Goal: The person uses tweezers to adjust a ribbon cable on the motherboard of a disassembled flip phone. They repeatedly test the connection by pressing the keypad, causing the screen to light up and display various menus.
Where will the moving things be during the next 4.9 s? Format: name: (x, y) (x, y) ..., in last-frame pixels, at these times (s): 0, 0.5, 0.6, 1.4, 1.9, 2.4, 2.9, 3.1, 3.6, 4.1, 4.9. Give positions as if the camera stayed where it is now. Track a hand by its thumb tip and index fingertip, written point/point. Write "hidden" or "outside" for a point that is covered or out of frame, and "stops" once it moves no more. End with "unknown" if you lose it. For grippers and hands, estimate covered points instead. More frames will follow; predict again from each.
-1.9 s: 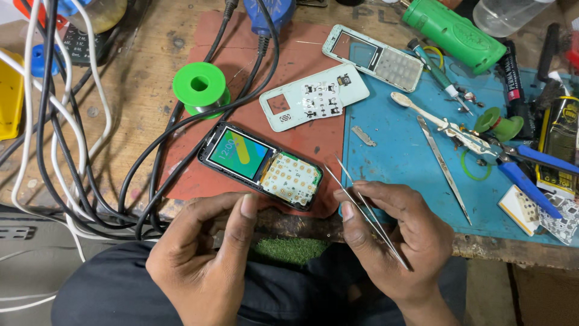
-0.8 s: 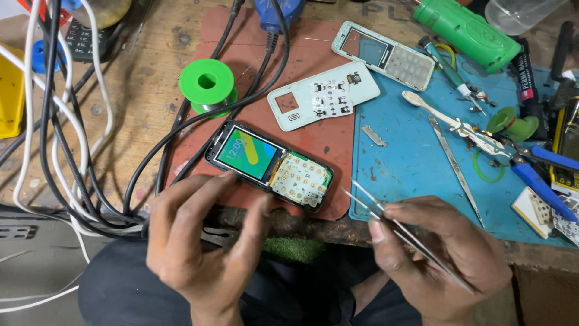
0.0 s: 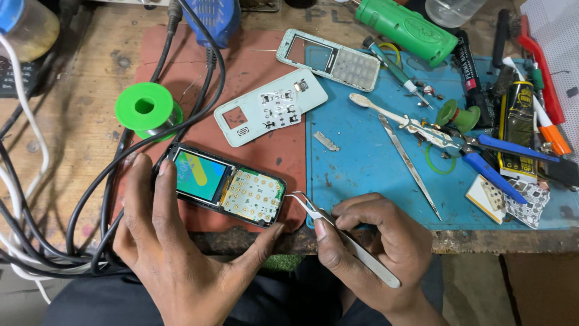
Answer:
curved metal tweezers: (348, 243) (340, 240) (341, 241) (338, 236) (333, 219) (326, 208) (313, 221) (300, 227) (289, 224) (307, 219) (311, 202)
opened black phone with exposed keypad board: (224, 186) (225, 187) (226, 188) (230, 177) (236, 175) (241, 173) (239, 176) (231, 178) (228, 179) (232, 176) (242, 176)
left hand: (274, 225)/(163, 168) (272, 222)/(163, 168) (272, 223)/(163, 171) (278, 220)/(177, 158) (279, 215)/(189, 162) (288, 212)/(196, 159) (279, 215)/(187, 165) (268, 215)/(174, 167) (265, 208)/(167, 167) (266, 213)/(149, 172) (281, 217)/(175, 169)
right hand: (324, 227)/(346, 220) (314, 229)/(336, 222) (313, 231)/(336, 222) (317, 223)/(335, 220) (325, 212)/(328, 200) (313, 217)/(319, 193) (298, 222)/(299, 200) (283, 227)/(286, 207) (276, 231)/(282, 209) (291, 223)/(296, 200) (303, 207)/(304, 182)

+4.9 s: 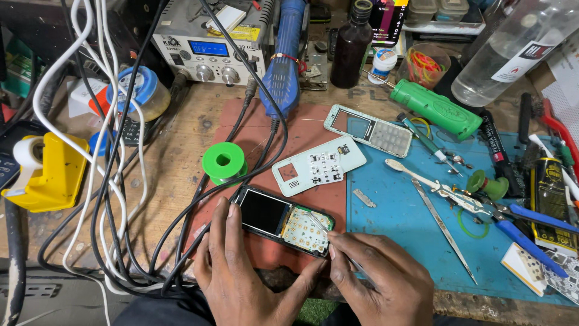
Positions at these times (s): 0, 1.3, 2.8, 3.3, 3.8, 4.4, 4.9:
curved metal tweezers: (344, 254) (345, 255) (379, 281) (372, 283) (370, 282) (382, 266) (377, 264)
right hand: (336, 258)/(339, 233) (339, 260)/(341, 238) (368, 279)/(369, 259) (368, 281)/(369, 269) (362, 281)/(364, 267) (367, 265)/(373, 241) (367, 265)/(370, 240)

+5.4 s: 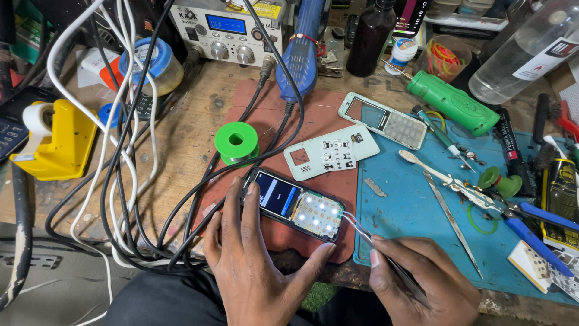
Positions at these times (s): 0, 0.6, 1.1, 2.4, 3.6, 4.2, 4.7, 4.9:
curved metal tweezers: (387, 259) (408, 278) (374, 266) (377, 277) (373, 281) (377, 270) (373, 235) (375, 246)
left hand: (325, 249)/(247, 188) (325, 249)/(249, 189) (325, 249)/(251, 188) (322, 250)/(244, 190) (332, 288)/(317, 245) (332, 290)/(316, 244) (334, 292)/(315, 246) (340, 293)/(308, 250)
right hand: (374, 258)/(382, 238) (397, 265)/(406, 251) (359, 262)/(365, 237) (363, 264)/(365, 246) (363, 271)/(363, 257) (360, 261)/(369, 239) (353, 228)/(354, 207) (356, 237)/(356, 217)

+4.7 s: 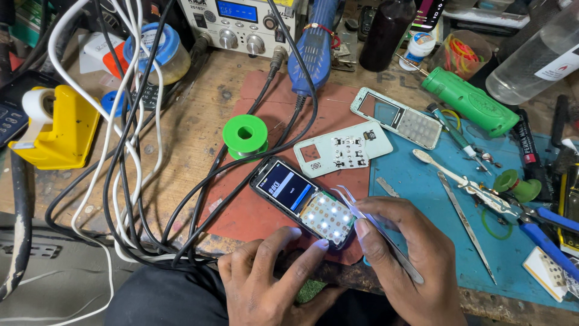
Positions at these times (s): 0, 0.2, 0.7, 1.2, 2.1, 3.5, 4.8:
curved metal tweezers: (382, 235) (384, 247) (404, 202) (357, 102) (453, 237) (376, 274) (367, 279)
opened black phone with exposed keypad board: (304, 203) (308, 202) (309, 202) (310, 201) (312, 202) (307, 204) (317, 201)
pale mint phone back cover with keypad sticker: (343, 149) (343, 149) (343, 149) (338, 149) (351, 133) stops
left hand: (338, 291)/(321, 244) (345, 293)/(314, 249) (322, 261)/(305, 241) (324, 260)/(307, 235) (323, 262)/(303, 234) outside (329, 266)/(274, 164)
right hand: (361, 228)/(362, 206) (363, 237)/(364, 217) (383, 203)/(389, 182) (359, 174)/(350, 112) (405, 225)/(403, 196) (360, 257)/(361, 245) (340, 271)/(351, 254)

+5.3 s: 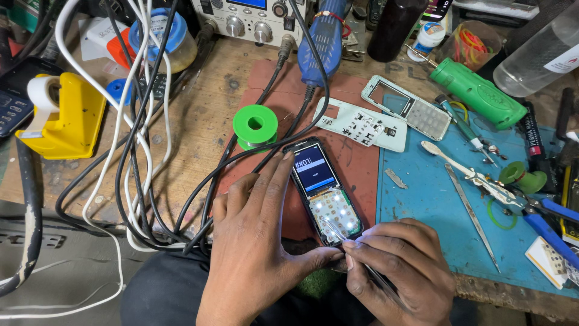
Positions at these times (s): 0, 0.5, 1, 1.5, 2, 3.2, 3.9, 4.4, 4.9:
curved metal tweezers: (366, 264) (380, 265) (377, 264) (390, 263) (382, 260) (376, 275) (371, 279) (385, 273) (379, 274)
left hand: (335, 257)/(283, 157) (336, 259)/(281, 156) (336, 259)/(283, 156) (336, 258)/(283, 158) (336, 259)/(282, 157) (334, 257)/(284, 157) (334, 259)/(284, 158) (333, 259)/(278, 161) (332, 258)/(288, 185)
right hand: (344, 260)/(352, 242) (356, 253)/(368, 237) (353, 253)/(362, 238) (365, 247)/(377, 236) (359, 250)/(373, 234) (357, 258)/(369, 244) (350, 261)/(356, 250) (357, 261)/(372, 247) (351, 262)/(364, 248)

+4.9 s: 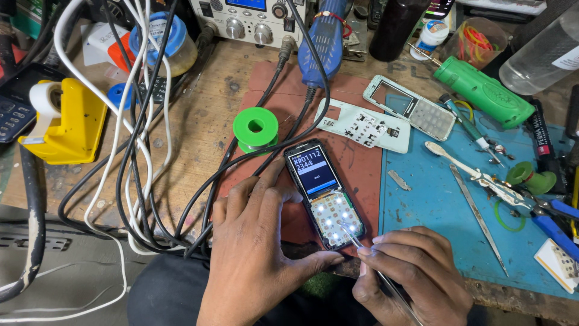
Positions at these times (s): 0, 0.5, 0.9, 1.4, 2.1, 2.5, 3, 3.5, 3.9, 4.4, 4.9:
opened black phone with exposed keypad board: (325, 195) (323, 195) (323, 197) (314, 197) (313, 200) (316, 199) (317, 197) (322, 195) stops
left hand: (335, 261)/(290, 187) (334, 261)/(291, 186) (333, 263)/(289, 191) (321, 265)/(284, 197) (310, 269)/(283, 205) (318, 270)/(286, 195) (321, 264)/(283, 176) (326, 261)/(292, 188) (322, 262)/(287, 211) (305, 259)/(273, 240) (308, 257)/(275, 239)

